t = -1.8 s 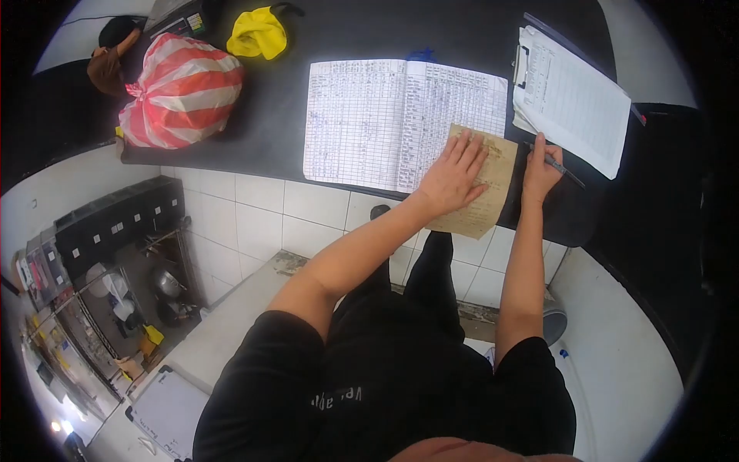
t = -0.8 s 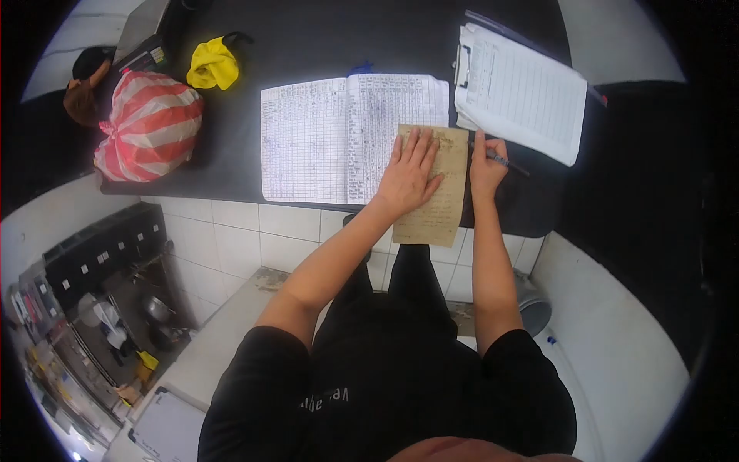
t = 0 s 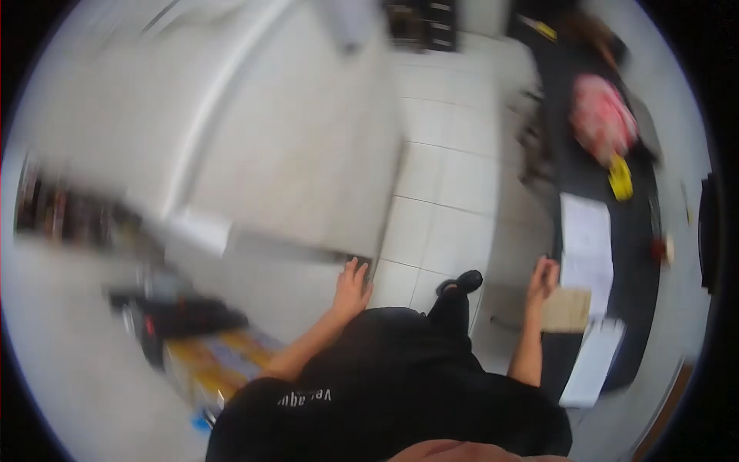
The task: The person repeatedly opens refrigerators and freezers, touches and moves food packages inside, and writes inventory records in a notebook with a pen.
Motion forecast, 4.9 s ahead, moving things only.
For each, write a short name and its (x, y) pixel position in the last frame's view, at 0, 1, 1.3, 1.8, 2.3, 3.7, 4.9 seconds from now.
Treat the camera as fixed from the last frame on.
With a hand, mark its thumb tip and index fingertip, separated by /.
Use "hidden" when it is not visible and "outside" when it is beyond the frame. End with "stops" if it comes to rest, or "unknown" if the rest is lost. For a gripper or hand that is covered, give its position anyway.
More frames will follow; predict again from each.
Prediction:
black pen: (545, 273) (96, 254) (80, 255) (72, 207) (59, 173) (46, 235) (62, 211)
steel upright freezer door: hidden (92, 189) (92, 189) (92, 189) (92, 189) (83, 210) (63, 208)
left hand: (371, 285)/(366, 264) (113, 281)/(115, 285) (111, 303)/(114, 305) (81, 237)/(81, 239) (74, 199)/(74, 200) (82, 146)/(84, 144) (71, 173)/(71, 172)
right hand: (540, 267)/(541, 270) (95, 260)/(95, 258) (79, 261)/(78, 258) (71, 208)/(71, 207) (55, 173)/(55, 171) (41, 230)/(41, 227) (61, 202)/(61, 201)

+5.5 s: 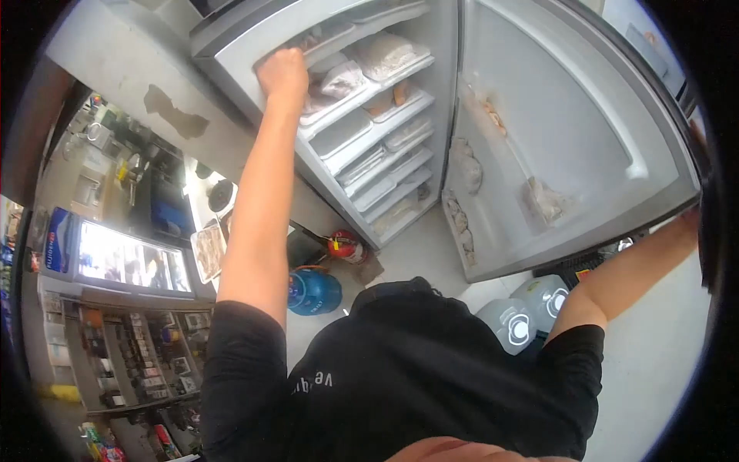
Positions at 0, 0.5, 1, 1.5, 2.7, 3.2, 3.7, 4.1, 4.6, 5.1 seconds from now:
black pen: (545, 180) (473, 246) (480, 177) (617, 106) (650, 96) (632, 82) (614, 64) (603, 61) stops
steel upright freezer door: (560, 150) (406, 189) (459, 28) (585, 41) hidden hidden hidden hidden hidden hidden
white tray of bagged meat: (316, 42) (228, 87) hidden hidden hidden hidden hidden hidden hidden hidden
left hand: (302, 59)/(295, 59) (343, 198)/(336, 186) (421, 240)/(411, 237) (557, 124)/(550, 121) (629, 69)/(629, 65) (600, 50)/(599, 46) (599, 61)/(599, 60) stops

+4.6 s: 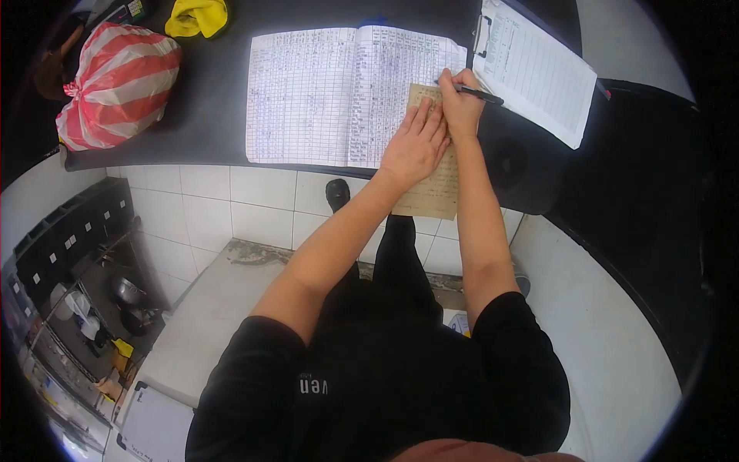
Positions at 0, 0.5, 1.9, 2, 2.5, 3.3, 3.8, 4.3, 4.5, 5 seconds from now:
black pen: (475, 94) (472, 92) (485, 96) (486, 95) (499, 121) (465, 116) (383, 315) (405, 435) (403, 459) outside
brown paper sheet: (430, 152) (431, 153) (428, 162) (419, 161) (430, 159) (431, 166) (426, 296) hidden hidden hidden
left hand: (447, 142)/(445, 117) (448, 142)/(445, 116) (421, 160)/(419, 128) (408, 158)/(410, 126) (415, 154)/(420, 121) (432, 160)/(427, 126) (382, 332)/(356, 330) (417, 414)/(410, 418) (399, 435)/(393, 439) outside
right hand: (443, 72)/(451, 88) (442, 72)/(451, 86) (459, 72)/(458, 77) (459, 70)/(459, 76) (471, 90)/(468, 94) (426, 94)/(428, 96) (353, 327)/(354, 320) (406, 437)/(404, 437) (403, 459)/(401, 460) outside

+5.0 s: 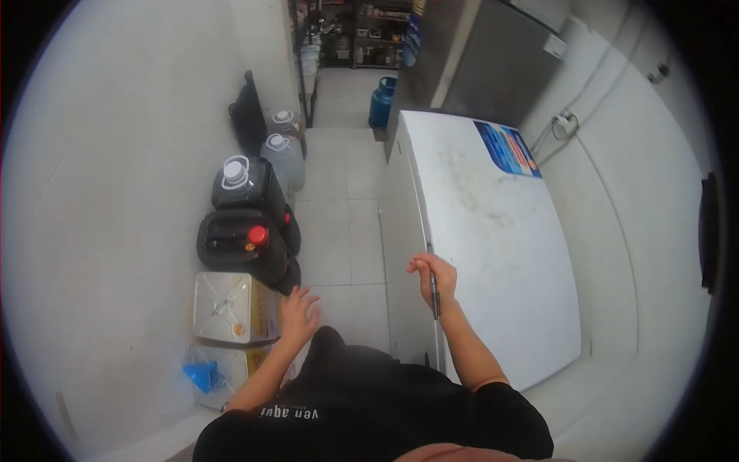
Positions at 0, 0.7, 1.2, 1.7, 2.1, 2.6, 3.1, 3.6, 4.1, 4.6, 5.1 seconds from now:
black pen: (434, 286) (425, 56) outside outside outside outside (389, 11) (405, 9) (407, 16) (408, 16) (428, 8)
steel upright freezer door: (433, 58) (433, 58) (433, 58) (443, 41) (392, 25) (369, 39) stops
white tray of pale frozen portions: hidden hidden hidden hidden outside outside (433, 0) outside outside (424, 2) outside
left hand: (317, 306)/(315, 295) (356, 53)/(356, 43) (361, 14)/(361, 10) (376, 4)/(377, 3) (394, 0)/outside (454, 10)/(457, 13) (435, 9)/(438, 8) (413, 6)/(415, 4) (410, 8)/(414, 6) (440, 6)/(450, 7) outside
right hand: (415, 251)/(414, 251) (427, 43)/(426, 44) outside outside outside outside (401, 5)/(404, 11) (414, 2)/(418, 10) (419, 12)/(422, 17) (418, 9)/(420, 15) (434, 3)/(437, 8)

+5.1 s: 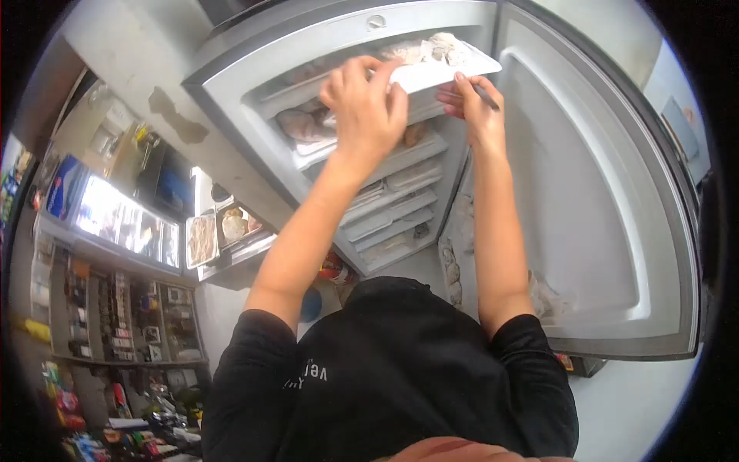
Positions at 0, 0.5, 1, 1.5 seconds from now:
black pen: (482, 95) (626, 404) hidden (258, 401)
steel upright freezer door: (577, 196) (577, 196) (506, 251) (373, 228)
white tray of pale frozen portions: (436, 62) (369, 84) (262, 138) (153, 226)
left hand: (396, 90)/(397, 71) (301, 258)/(298, 247) (337, 308)/(338, 298) (340, 325)/(337, 315)

